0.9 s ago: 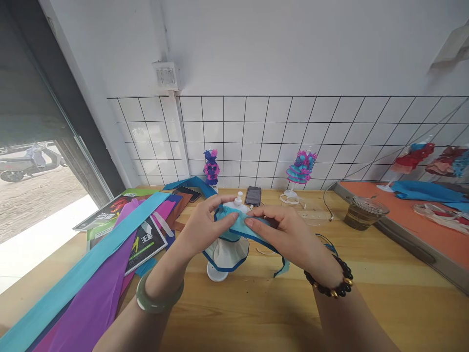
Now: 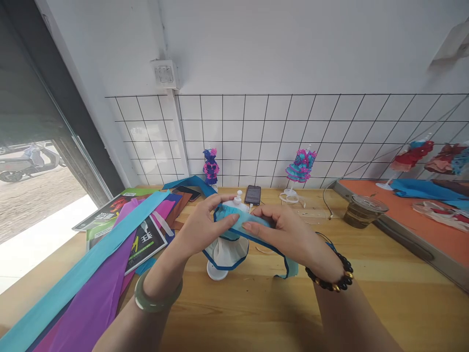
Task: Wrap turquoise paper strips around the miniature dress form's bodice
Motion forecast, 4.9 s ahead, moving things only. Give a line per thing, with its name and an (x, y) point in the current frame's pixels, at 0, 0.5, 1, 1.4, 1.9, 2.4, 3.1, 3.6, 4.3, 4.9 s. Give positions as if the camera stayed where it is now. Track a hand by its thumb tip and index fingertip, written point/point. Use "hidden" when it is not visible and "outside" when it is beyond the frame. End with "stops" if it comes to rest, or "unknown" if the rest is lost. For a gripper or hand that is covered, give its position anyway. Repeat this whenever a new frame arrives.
miniature white dress form with paper skirt: (227, 246) (227, 248) (228, 248) (228, 249) (229, 249) (229, 250) (220, 246) (216, 246) (223, 245) (223, 244)
turquoise paper strip with dark blue edge: (242, 222) (241, 225) (241, 224) (242, 225) (243, 225) (243, 223) (240, 222) (225, 219) (236, 225) (237, 223)
left hand: (238, 215)/(239, 197) (238, 213)/(239, 203) (238, 215)/(240, 201) (241, 217)/(241, 201) (241, 221)/(242, 202) (240, 223)/(243, 203) (232, 207)/(228, 205) (228, 204)/(225, 201) (232, 211)/(233, 201) (230, 210)/(233, 199)
right hand: (244, 224)/(251, 233) (246, 220)/(247, 235) (245, 222)/(247, 236) (247, 222)/(246, 233) (247, 218)/(247, 224) (246, 217)/(252, 217) (241, 226)/(237, 213) (232, 227)/(229, 236) (239, 213)/(244, 225) (241, 217)/(245, 227)

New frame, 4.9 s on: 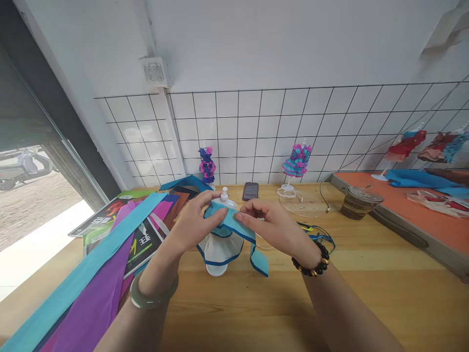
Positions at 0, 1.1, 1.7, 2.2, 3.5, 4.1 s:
left hand: (226, 209)/(229, 197) (229, 214)/(229, 195) (229, 211)/(230, 195) (232, 208)/(228, 201) (229, 206)/(225, 191) (227, 199)/(221, 182)
right hand: (237, 215)/(241, 225) (237, 220)/(237, 224) (236, 216)/(240, 221) (237, 214)/(239, 214) (239, 207)/(238, 197) (232, 210)/(232, 204)

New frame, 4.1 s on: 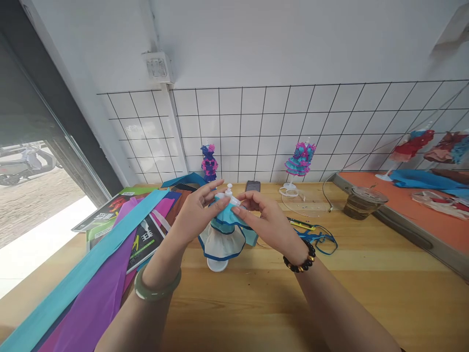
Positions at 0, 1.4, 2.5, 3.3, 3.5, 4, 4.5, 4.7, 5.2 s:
left hand: (230, 197)/(224, 180) (232, 202)/(227, 186) (230, 202)/(227, 193) (231, 206)/(226, 194) (230, 211)/(226, 194) (228, 209)/(227, 192) (230, 208)/(228, 194) (232, 207)/(228, 193) (231, 212)/(228, 193)
right hand: (235, 208)/(235, 202) (239, 211)/(236, 195) (242, 208)/(239, 206) (242, 213)/(237, 221) (242, 211)/(238, 217) (242, 213)/(236, 217) (240, 210)/(235, 212) (239, 211)/(234, 214) (240, 213)/(235, 221)

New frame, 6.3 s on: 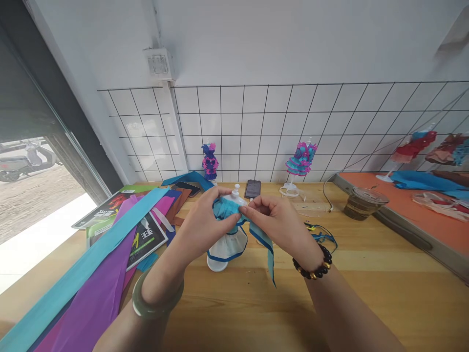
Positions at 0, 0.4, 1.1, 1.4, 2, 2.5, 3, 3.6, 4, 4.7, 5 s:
miniature white dress form with paper skirt: (228, 240) (225, 237) (224, 235) (224, 234) (226, 235) (229, 236) (231, 237) (234, 236) (238, 232) (239, 228) (240, 228)
turquoise paper strip with dark blue edge: (239, 212) (236, 212) (237, 217) (234, 219) (233, 220) (231, 219) (231, 221) (234, 220) (237, 212) (242, 208) (242, 208)
left hand: (236, 212)/(235, 196) (233, 209)/(231, 191) (235, 207)/(230, 192) (231, 208)/(227, 188) (227, 208)/(226, 191) (225, 210)/(228, 190) (225, 211)/(225, 190) (228, 209)/(229, 200) (223, 198)/(224, 193) (228, 205)/(229, 210) (226, 206)/(228, 209)
right hand: (240, 207)/(250, 217) (239, 209)/(242, 210) (238, 218)/(237, 214) (238, 218)/(240, 219) (238, 214)/(241, 220) (239, 212)/(239, 215) (238, 213)/(237, 215) (240, 212)/(238, 187) (243, 207)/(241, 186) (248, 201)/(247, 183) (247, 201)/(247, 183)

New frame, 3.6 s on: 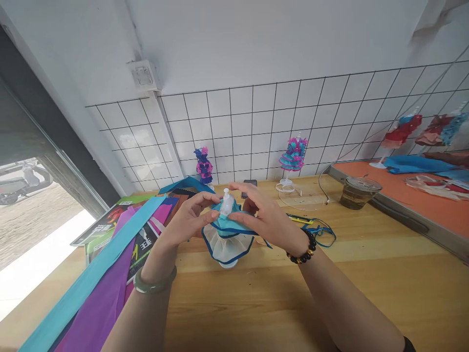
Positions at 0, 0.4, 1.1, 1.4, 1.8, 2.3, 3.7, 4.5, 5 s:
miniature white dress form with paper skirt: (227, 240) (231, 234) (233, 231) (234, 231) (234, 231) (232, 231) stops
turquoise paper strip with dark blue edge: (226, 223) (229, 215) (234, 210) (235, 210) (234, 209) (233, 211) (233, 213) (230, 213) (231, 216)
left hand: (220, 213)/(221, 203) (215, 202)/(215, 196) (221, 208)/(221, 213) (219, 210)/(221, 212) (220, 211)/(222, 219) (226, 207)/(227, 194) (224, 205)/(230, 194) stops
right hand: (231, 215)/(227, 189) (234, 209)/(231, 188) (239, 202)/(238, 185) (238, 203)/(238, 185) (238, 203)/(236, 185) (236, 205)/(234, 188) (237, 209)/(242, 207) (236, 210)/(230, 209) (235, 211)/(227, 211)

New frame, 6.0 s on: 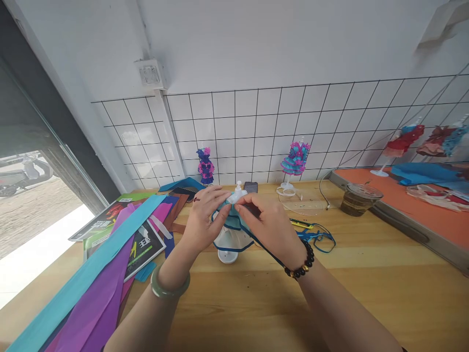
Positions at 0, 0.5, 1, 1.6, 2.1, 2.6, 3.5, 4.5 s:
right hand: (240, 206)/(235, 209) (240, 207)/(239, 209) (240, 208)/(238, 212) (240, 207)/(235, 208) (238, 209)/(236, 211) (239, 210)/(234, 218) (239, 206)/(238, 210) (239, 213)/(237, 214)

